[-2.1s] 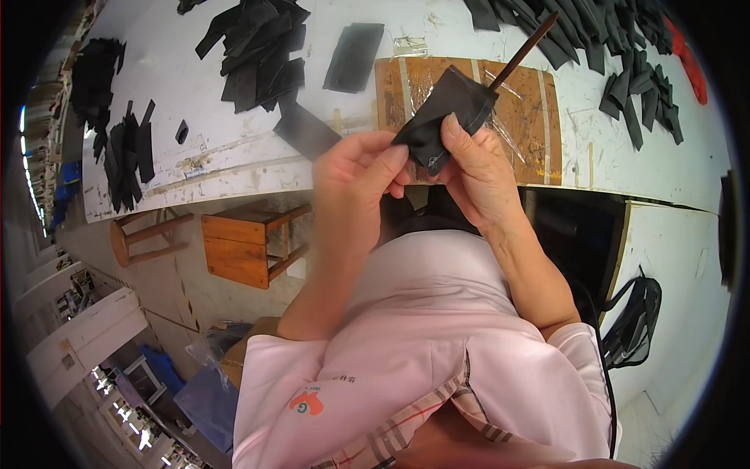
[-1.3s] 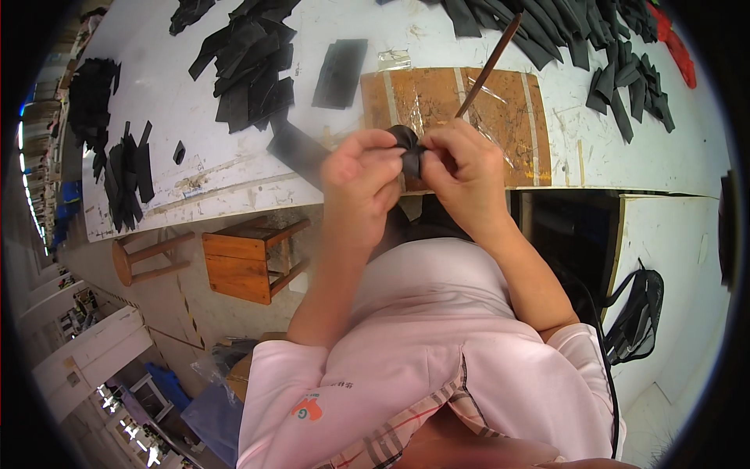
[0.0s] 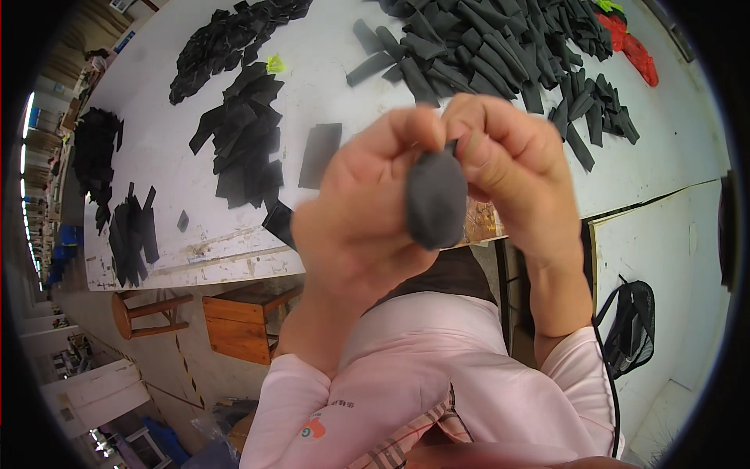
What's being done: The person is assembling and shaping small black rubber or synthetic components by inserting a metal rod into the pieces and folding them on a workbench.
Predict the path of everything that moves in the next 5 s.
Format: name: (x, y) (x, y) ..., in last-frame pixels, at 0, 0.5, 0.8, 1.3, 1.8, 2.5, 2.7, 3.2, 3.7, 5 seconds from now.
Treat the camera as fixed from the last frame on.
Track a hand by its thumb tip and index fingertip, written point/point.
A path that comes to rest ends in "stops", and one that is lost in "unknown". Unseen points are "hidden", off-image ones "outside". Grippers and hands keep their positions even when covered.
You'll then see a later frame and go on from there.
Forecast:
black fabric sleeve: (436, 197) (438, 152) (424, 149) (419, 148) (438, 153) (418, 156) outside hidden hidden hidden
black fabric sleeve: (319, 155) (319, 155) (319, 155) (319, 155) (319, 155) (319, 155) (319, 155) (319, 155) (313, 143) (408, 167)
left hand: (387, 156)/(424, 123) (399, 157)/(416, 132) (402, 157)/(407, 141) (408, 158)/(407, 145) (449, 153)/(444, 132) (350, 143)/(358, 140) (313, 154)/(302, 150) (299, 170)/(298, 152) (314, 168)/(313, 161) (388, 205)/(383, 181)
right hand: (450, 143)/(450, 158) (435, 134)/(435, 154) (430, 142)/(429, 162) (424, 174)/(436, 169) (423, 179)/(429, 177) (419, 177)/(442, 183) (495, 39)/(462, 72) (399, 216)/(407, 229) (391, 227)/(404, 237) (419, 194)/(420, 208)

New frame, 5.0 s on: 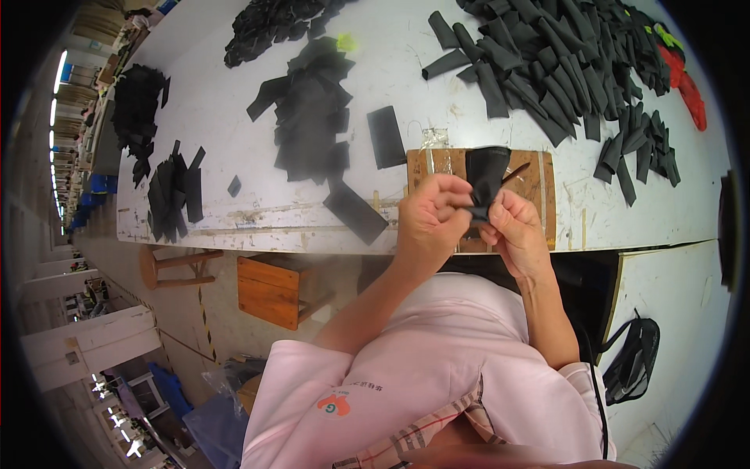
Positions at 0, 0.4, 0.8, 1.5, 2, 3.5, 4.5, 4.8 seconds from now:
black fabric sleeve: (485, 179) (501, 247) (530, 205) (529, 214) (542, 174) (528, 164) (550, 173) (518, 170)
left hand: (461, 210)/(461, 187) (475, 271)/(502, 213) (487, 211)/(489, 196) (494, 209)/(497, 191) (484, 145)/(520, 121) (514, 186)/(514, 163) (508, 164)/(514, 156) (459, 165)/(463, 158)
right hand: (491, 207)/(488, 218) (503, 247)/(503, 248) (511, 218)/(518, 230) (520, 212)/(526, 214) (538, 149)/(531, 167) (504, 190)/(511, 179) (502, 194)/(503, 177) (492, 195)/(498, 189)

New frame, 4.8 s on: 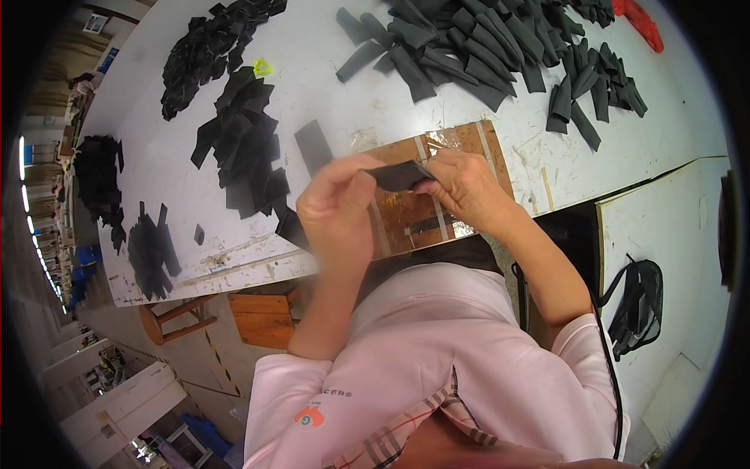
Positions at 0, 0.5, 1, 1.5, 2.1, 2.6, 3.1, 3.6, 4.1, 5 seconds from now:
black fabric sleeve: (313, 147) (313, 147) (313, 147) (312, 143) (403, 242) (415, 251) (406, 199) (396, 217) (406, 231) (396, 234)
left hand: (356, 179)/(361, 170) (363, 175)/(365, 170) (306, 146)/(298, 151) (319, 155)/(311, 157) (395, 239)/(392, 203) (392, 233)/(396, 225) (413, 220)/(410, 215) (409, 216)/(406, 193) (405, 251)/(410, 219) (391, 230)/(397, 200)
right hand: (421, 188)/(428, 180) (421, 191)/(433, 182) (428, 198)/(430, 204) (396, 246)/(408, 239) (429, 228)/(430, 224) (432, 233)/(438, 231) (416, 236)/(422, 209) (427, 208)/(428, 206) (431, 225)/(433, 233) (425, 212)/(430, 212)

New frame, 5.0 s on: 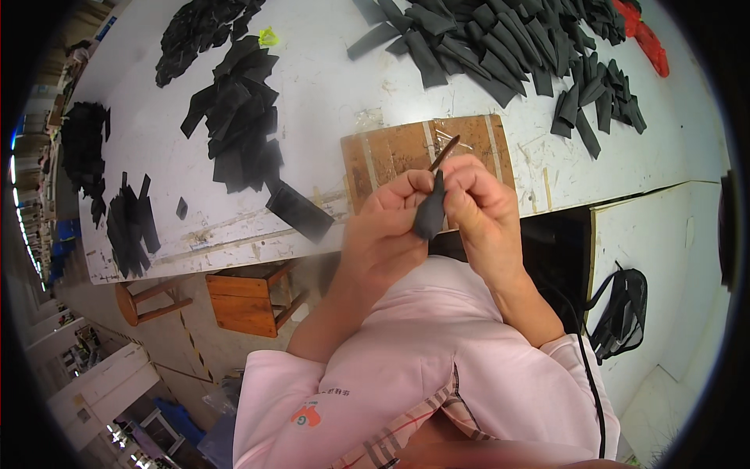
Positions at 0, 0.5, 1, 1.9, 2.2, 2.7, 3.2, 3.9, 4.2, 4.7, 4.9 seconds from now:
black fabric sleeve: (431, 211) (448, 186) (430, 155) (439, 160) (410, 150) (408, 144) (434, 174) (431, 153) (404, 143) (451, 137) (457, 144)
left hand: (409, 211)/(417, 180) (440, 188)/(437, 174) (399, 135)/(415, 120) (422, 155)/(420, 123) (389, 130)/(407, 104) (388, 138)/(401, 112) (419, 170)/(418, 142) (420, 149)/(422, 123) (405, 157)/(400, 147) (456, 152)/(458, 129) (462, 157)/(465, 139)
right hand: (445, 196)/(449, 196) (461, 178)/(472, 174) (450, 133)/(450, 156) (446, 132)/(447, 155) (436, 126)/(442, 150) (422, 129)/(435, 153) (438, 146)/(443, 164) (446, 131)/(443, 139) (437, 171)/(448, 150) (443, 168)/(449, 165) (442, 171)/(449, 167)

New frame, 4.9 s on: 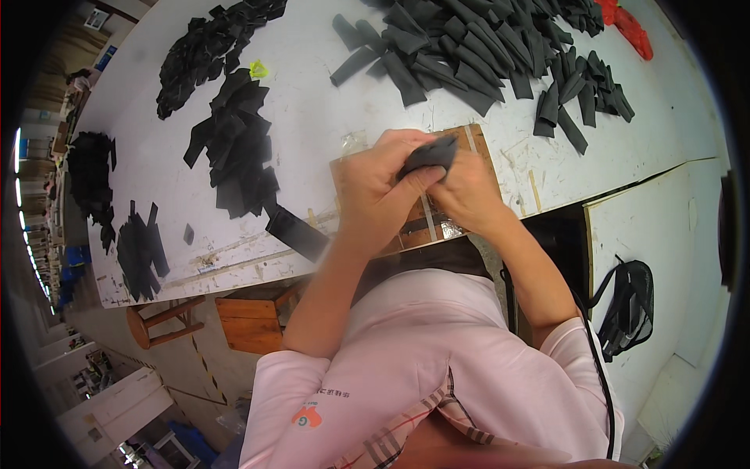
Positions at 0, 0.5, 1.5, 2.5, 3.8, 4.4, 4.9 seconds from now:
black fabric sleeve: (430, 157) (408, 162) (392, 169) hidden hidden hidden hidden
black fabric sleeve: (296, 233) (296, 233) (296, 233) (312, 227) (360, 189) (347, 209) (348, 195)
left hand: (431, 168)/(434, 151) (413, 166)/(424, 157) (345, 161)/(365, 153) (298, 211)/(295, 219) (340, 217)/(345, 211) (351, 220)/(347, 212) (344, 228)/(338, 207)
right hand: (417, 183)/(425, 179) (412, 185)/(414, 175) (411, 187)/(425, 181) (367, 246)/(373, 224) (360, 182)/(357, 193) (359, 232)/(367, 213) (363, 222)/(363, 216)

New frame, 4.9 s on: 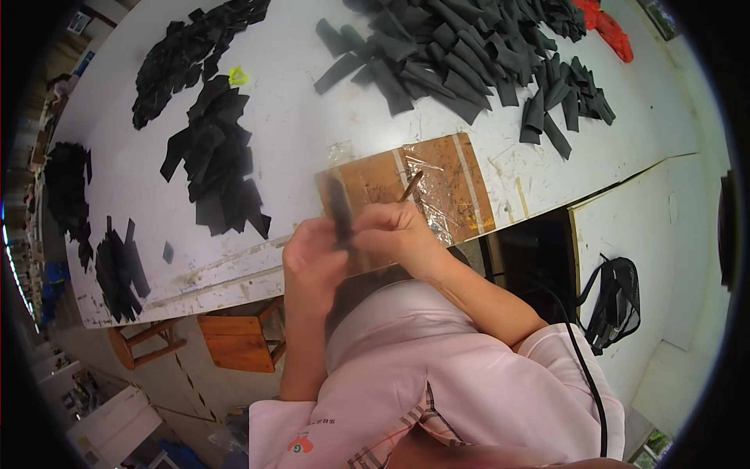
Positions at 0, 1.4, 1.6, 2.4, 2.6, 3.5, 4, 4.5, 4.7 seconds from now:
black fabric sleeve: (340, 211) (420, 313) (401, 172) (371, 189) (399, 191) (421, 173) (432, 182) (398, 179) (393, 179)
left hand: (336, 246)/(329, 224) (381, 263)/(424, 215) (368, 165)/(399, 142) (359, 188)/(382, 144) (371, 196)/(388, 162) (434, 184)/(433, 174) (441, 191)/(434, 186) (379, 178)/(396, 155) (363, 182)/(382, 162)
right hand: (356, 239)/(355, 231) (445, 217)/(441, 234) (422, 156)/(427, 183) (403, 161)/(406, 183) (404, 168)/(407, 187) (413, 198)/(419, 189) (411, 195)/(414, 189) (408, 202)/(420, 190) (401, 204)/(415, 193)

